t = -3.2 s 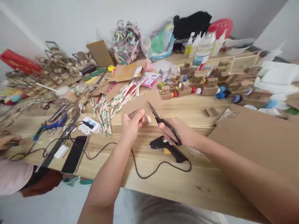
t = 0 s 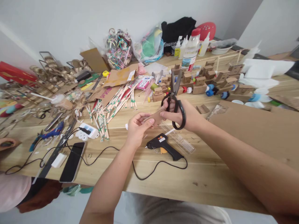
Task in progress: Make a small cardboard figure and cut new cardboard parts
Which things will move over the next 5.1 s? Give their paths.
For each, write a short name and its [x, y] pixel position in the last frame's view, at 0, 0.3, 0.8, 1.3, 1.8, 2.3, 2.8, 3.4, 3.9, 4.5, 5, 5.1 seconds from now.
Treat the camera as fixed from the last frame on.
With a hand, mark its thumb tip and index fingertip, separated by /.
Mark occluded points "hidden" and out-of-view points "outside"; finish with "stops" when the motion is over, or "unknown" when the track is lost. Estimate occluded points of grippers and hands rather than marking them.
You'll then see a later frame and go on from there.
black scissors: [174, 101] [174, 100] [168, 103] [151, 126] [156, 128] [160, 116] [171, 103] [166, 107] [176, 114] [177, 109] [173, 116] [185, 114]
small cardboard strip: [156, 118] [155, 118] [144, 111] [140, 110] [141, 111] [139, 108] [148, 113] [148, 116] [148, 116] [144, 114] [147, 117] [149, 117]
left hand: [158, 119]/[149, 116] [154, 120]/[146, 116] [147, 113]/[139, 115] [141, 111]/[134, 115] [146, 113]/[139, 115] [141, 112]/[133, 114] [148, 116]/[140, 116] [148, 111]/[142, 117] [154, 116]/[145, 117] [146, 111]/[142, 114] [151, 113]/[146, 117] [153, 114]/[148, 117]
right hand: [154, 115]/[164, 109] [156, 114]/[164, 109] [149, 116]/[161, 115] [141, 129]/[156, 130] [143, 130]/[156, 131] [149, 113]/[161, 122] [152, 111]/[166, 109] [150, 118]/[163, 111] [149, 125]/[157, 120] [168, 113]/[176, 111] [172, 116]/[171, 117] [162, 116]/[160, 115]

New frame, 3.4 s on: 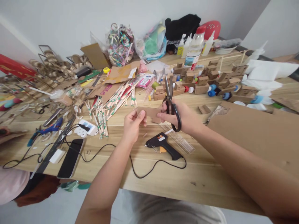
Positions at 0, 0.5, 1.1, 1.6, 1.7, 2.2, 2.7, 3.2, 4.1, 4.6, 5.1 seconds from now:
black scissors: [170, 105] [169, 114] [177, 109] [175, 115] [187, 113] stops
small cardboard strip: [149, 114] [149, 114] [145, 112] [148, 115] [150, 115] [152, 116] [154, 118] [154, 120] [156, 117] [155, 119] [154, 120]
left hand: [150, 109]/[142, 115] [156, 115]/[146, 115] [148, 109]/[142, 112] [152, 112]/[147, 115] [154, 113]/[149, 115] [156, 116]/[153, 114] [154, 117]/[152, 115] [156, 116]/[151, 117] [157, 115]/[150, 113] [155, 116]/[149, 114] [153, 116]/[146, 114]
right hand: [151, 116]/[164, 110] [150, 123]/[158, 118] [169, 113]/[177, 111] [173, 115]/[172, 116] [163, 114]/[161, 114] [154, 118]/[157, 115] [155, 119]/[158, 117] [154, 118]/[158, 117] [154, 117]/[156, 114] [155, 118]/[157, 114] [154, 118]/[155, 114]

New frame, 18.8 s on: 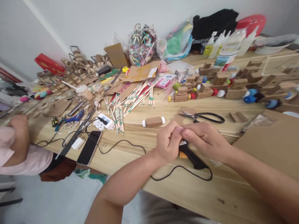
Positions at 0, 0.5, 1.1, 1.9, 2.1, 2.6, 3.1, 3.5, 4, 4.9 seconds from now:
small cardboard strip: hidden hidden hidden [175, 120] [176, 121] [179, 116] [180, 119] [177, 120] [175, 120] [161, 108]
left hand: [180, 126]/[176, 138] [181, 126]/[180, 138] [175, 125]/[172, 134] [179, 106]/[170, 124] [178, 110]/[175, 120] [182, 118]/[176, 114] [185, 121]/[176, 115] [178, 120]/[172, 118] [176, 120]/[171, 118] [162, 103]/[159, 107]
right hand: [182, 130]/[190, 144] [182, 125]/[194, 140] [176, 127]/[176, 141] [177, 120]/[171, 115] [175, 120]/[173, 120] [175, 119]/[171, 113] [178, 119]/[178, 116] [175, 120]/[181, 119] [171, 121]/[179, 120] [183, 114]/[182, 114]

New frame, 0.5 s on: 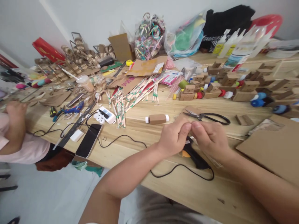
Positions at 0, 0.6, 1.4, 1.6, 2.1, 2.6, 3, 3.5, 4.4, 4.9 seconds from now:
small cardboard strip: hidden hidden [182, 118] [183, 119] [187, 114] [188, 117] [184, 118] [182, 118] [168, 105] [165, 104]
left hand: [193, 124]/[187, 136] [186, 123]/[178, 132] [188, 104]/[176, 122] [188, 107]/[181, 118] [191, 116]/[184, 112] [194, 120]/[183, 113] [186, 119]/[179, 116] [184, 118]/[178, 115] [170, 100]/[166, 103] [162, 94]/[164, 101]
right hand: [195, 123]/[203, 140] [186, 126]/[182, 140] [185, 118]/[179, 113] [183, 118]/[180, 118] [182, 117]/[178, 111] [185, 117]/[186, 115] [182, 118]/[189, 117] [178, 118]/[187, 119] [189, 113]/[187, 113] [186, 119]/[183, 116]

